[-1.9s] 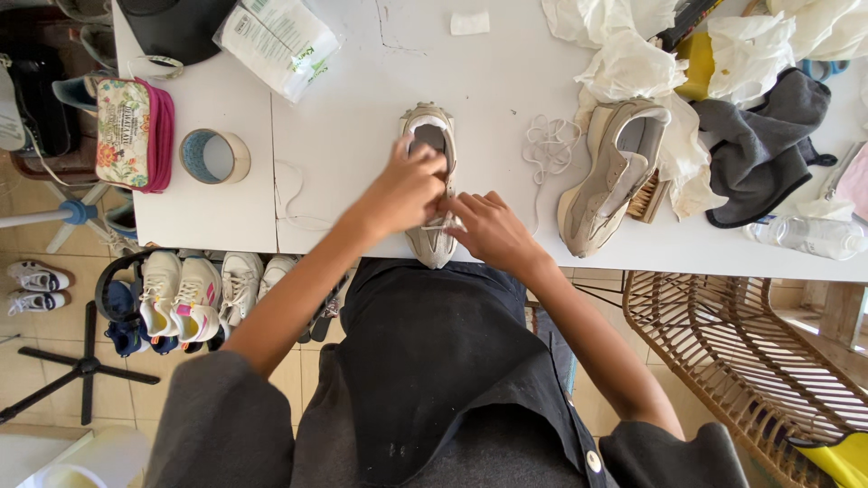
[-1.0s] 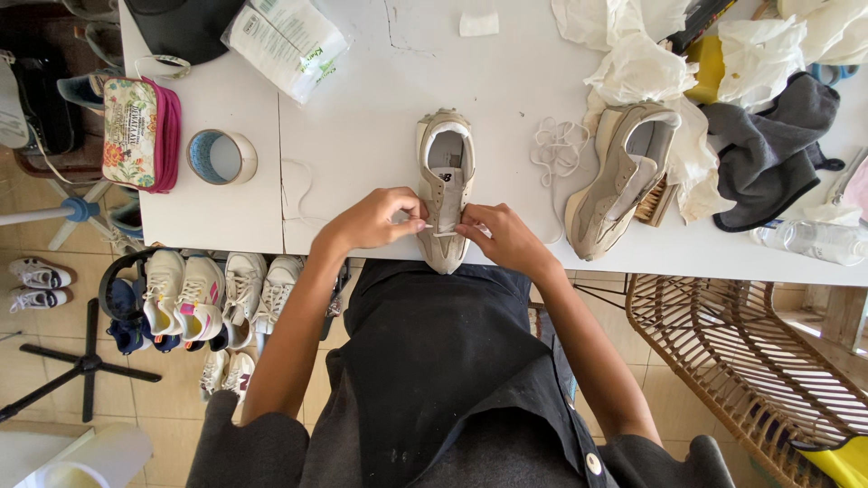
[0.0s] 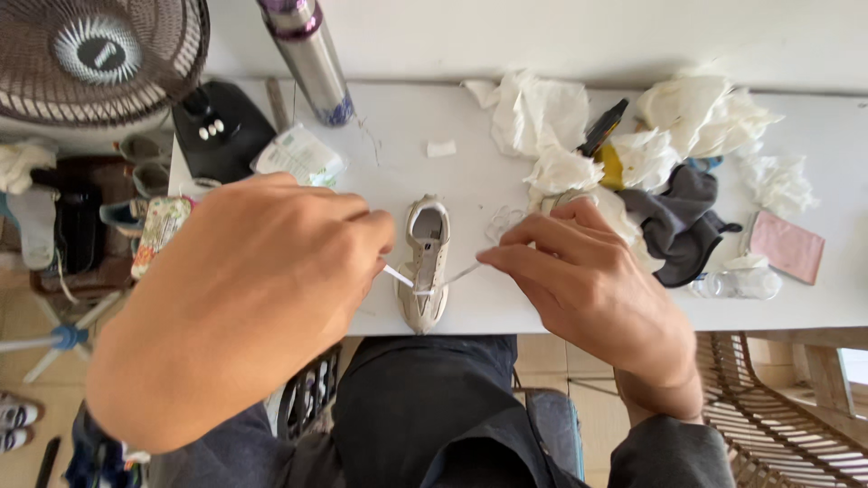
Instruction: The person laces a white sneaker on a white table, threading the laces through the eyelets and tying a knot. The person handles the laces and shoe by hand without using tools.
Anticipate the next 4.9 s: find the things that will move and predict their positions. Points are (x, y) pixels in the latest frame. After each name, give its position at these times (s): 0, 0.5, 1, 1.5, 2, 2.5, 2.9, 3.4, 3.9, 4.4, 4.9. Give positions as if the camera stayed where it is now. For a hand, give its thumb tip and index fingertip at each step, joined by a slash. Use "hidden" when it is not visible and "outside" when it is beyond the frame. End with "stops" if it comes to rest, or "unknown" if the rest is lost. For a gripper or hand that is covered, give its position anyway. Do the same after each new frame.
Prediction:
white shoelace: (425, 290) (424, 302) (433, 301) (439, 298) (439, 295) (440, 292) (448, 300) (451, 301) (452, 301) (403, 357) (424, 295)
left hand: (361, 251)/(337, 287) (427, 209)/(417, 172) (460, 203)/(450, 178) (472, 203)/(459, 181) (479, 215)/(466, 187) (474, 186)/(453, 168) (491, 191)/(469, 179) (491, 186)/(468, 173) (495, 187)/(473, 176) (360, 259)/(360, 255) (415, 288)/(408, 280)
right hand: (496, 258)/(482, 255) (472, 186)/(486, 174) (492, 173)/(502, 163) (511, 178)/(515, 174) (505, 182)/(509, 174) (528, 176)/(526, 176) (543, 179)/(542, 180) (542, 179)/(533, 178) (536, 181)/(532, 179) (517, 237)/(498, 228) (433, 287)/(432, 287)

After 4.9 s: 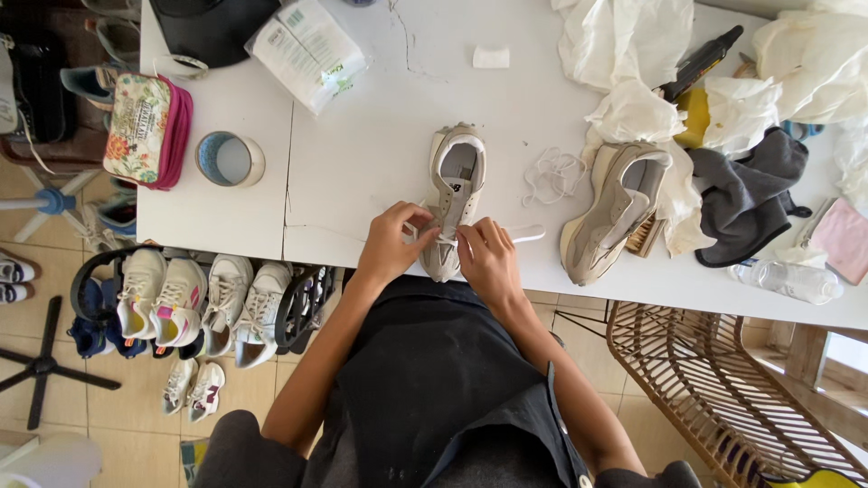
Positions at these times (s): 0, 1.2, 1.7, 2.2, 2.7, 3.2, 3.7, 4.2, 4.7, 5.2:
white shoelace: (449, 240) (442, 232) (442, 233) (443, 234) (440, 233) (442, 233) (423, 251) (438, 250) (452, 240) (449, 241)
left hand: (440, 231)/(433, 220) (433, 223)/(435, 215) (434, 224)/(434, 214) (435, 226)/(434, 217) (436, 227)/(433, 219) (434, 225)/(435, 223) (419, 245)/(426, 245) (429, 287)/(421, 296) (449, 238)/(437, 235) (435, 235)/(428, 238)
right hand: (460, 233)/(459, 233) (443, 225)/(443, 222) (445, 221)/(445, 220) (446, 221)/(446, 221) (446, 223)/(445, 224) (444, 234)/(449, 225) (443, 245)/(459, 235) (448, 241)/(465, 238) (453, 248)/(456, 220) (452, 241)/(456, 223)

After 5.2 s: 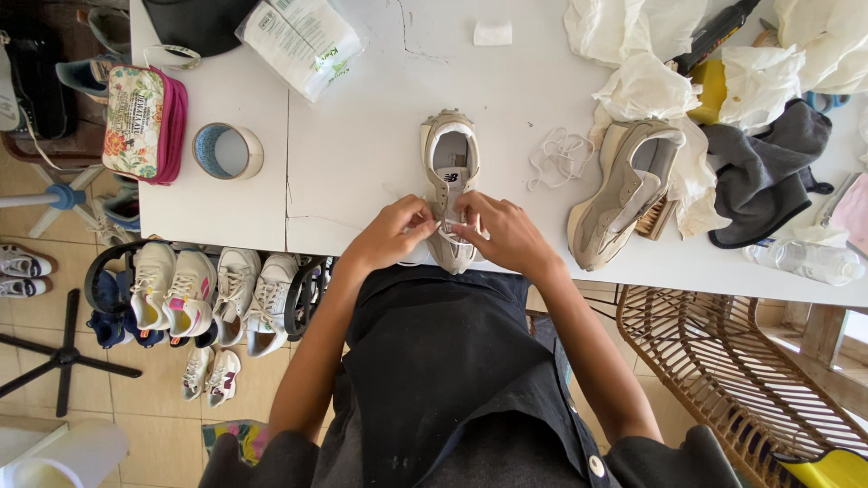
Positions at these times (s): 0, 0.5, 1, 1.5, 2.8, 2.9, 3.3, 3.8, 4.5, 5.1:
white shoelace: (450, 232) (449, 227) (458, 242) (433, 226) (471, 235) (472, 232) (470, 229) (470, 228) (472, 227) (492, 217)
left hand: (436, 226)/(429, 229) (440, 221)/(429, 224) (457, 283)/(448, 260) (378, 208)/(377, 173) (472, 218)/(467, 217) (470, 218)/(465, 216) (463, 219)/(459, 220) (464, 218)/(460, 218) (470, 218)/(466, 218) (467, 235)/(460, 224)
right hand: (453, 231)/(457, 213) (461, 242)/(462, 234) (469, 279)/(463, 271) (479, 250)/(470, 245) (474, 200)/(467, 187) (470, 198)/(468, 184) (482, 205)/(492, 188) (483, 207)/(493, 190) (482, 225)/(485, 210) (547, 207)/(543, 205)

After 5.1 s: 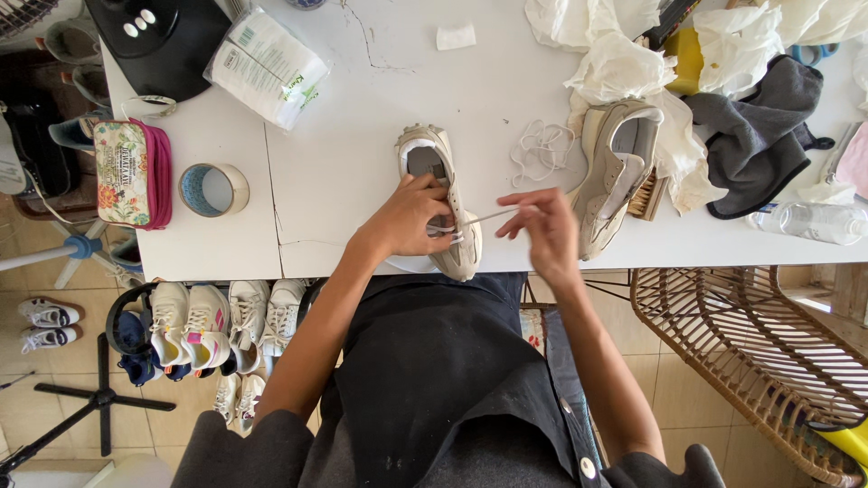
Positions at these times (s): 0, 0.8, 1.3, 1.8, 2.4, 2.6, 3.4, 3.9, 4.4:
white shoelace: (472, 222) (456, 231) (469, 232) (457, 231) (432, 237) (427, 239) (438, 237) stops
left hand: (452, 242)/(444, 232) (452, 246)/(444, 227) (452, 249)/(445, 234) (444, 235)/(434, 233) (418, 231)/(406, 234) (423, 230)/(410, 237) (424, 232)/(415, 239) (424, 233)/(417, 243) (408, 243)/(407, 247)
right hand: (525, 206)/(521, 204) (466, 225)/(476, 223) (526, 230)/(535, 238) (473, 226)/(483, 220) (475, 242)/(476, 228) (442, 239)/(453, 234) (464, 233)/(463, 226) (453, 232)/(461, 235) (455, 225)/(461, 229)

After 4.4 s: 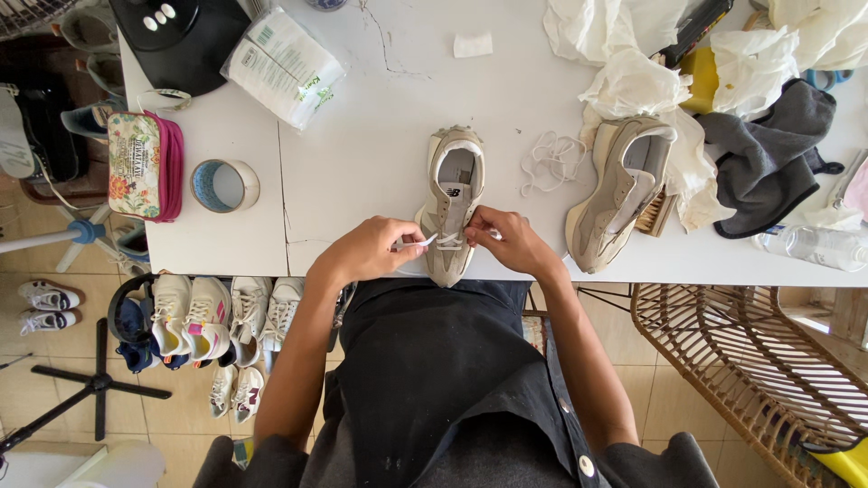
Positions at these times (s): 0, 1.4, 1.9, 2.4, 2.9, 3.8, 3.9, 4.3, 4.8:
beige and white sneaker: (452, 206) (456, 237) (456, 237) (456, 237) (456, 237) (454, 211) stops
white shoelace: (446, 243) (464, 271) (484, 334) (490, 366) (490, 386) (454, 243) stops
left hand: (418, 249)/(416, 253) (408, 277)/(423, 296) (480, 271)/(471, 284) (537, 299)/(528, 249) (554, 327)/(534, 295) (437, 247)/(432, 234) (442, 248)/(434, 234) (448, 236)/(451, 220) (477, 229)/(448, 229)
right hand: (464, 233)/(471, 237) (483, 316)/(478, 320) (532, 287)/(522, 281) (567, 275)/(597, 263) (583, 277)/(598, 279) (465, 240)/(477, 233) (464, 241)/(476, 238) (461, 237)/(471, 238) (467, 241)/(474, 241)

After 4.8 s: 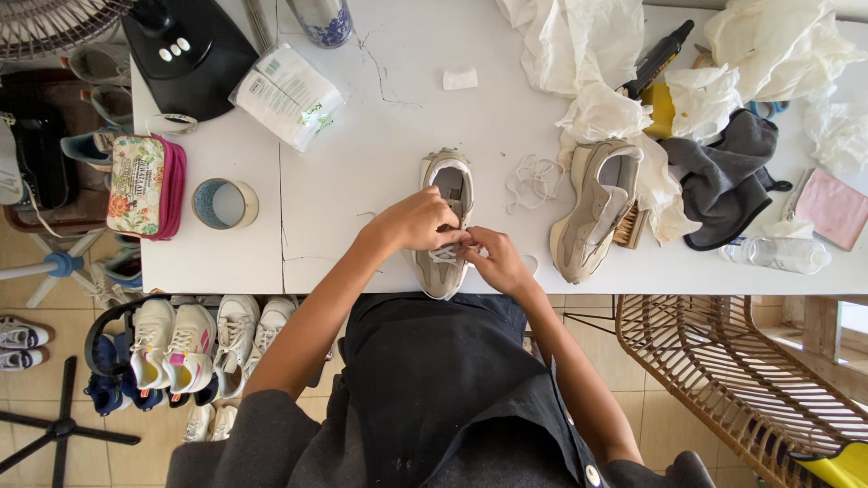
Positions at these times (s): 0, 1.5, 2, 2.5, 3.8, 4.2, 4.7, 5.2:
beige and white sneaker: (443, 225) (448, 227) (451, 253) (451, 253) (451, 253) (451, 253) (451, 253) (448, 228)
white shoelace: (445, 253) (446, 259) (460, 287) (488, 358) (503, 386) (503, 383) (462, 294) (452, 257)
left hand: (469, 243)/(441, 244) (429, 281)/(432, 271) (424, 303)/(414, 323) (503, 277)/(472, 302) (557, 302)/(548, 284) (558, 301)/(551, 280) (437, 290)/(441, 263) (461, 216)/(465, 207)
right hand: (460, 254)/(466, 254) (464, 254)/(468, 259) (492, 307)/(484, 306) (560, 290)/(562, 291) (588, 252)/(586, 248) (593, 250)/(593, 246) (548, 239)/(531, 227) (451, 269)/(452, 265)

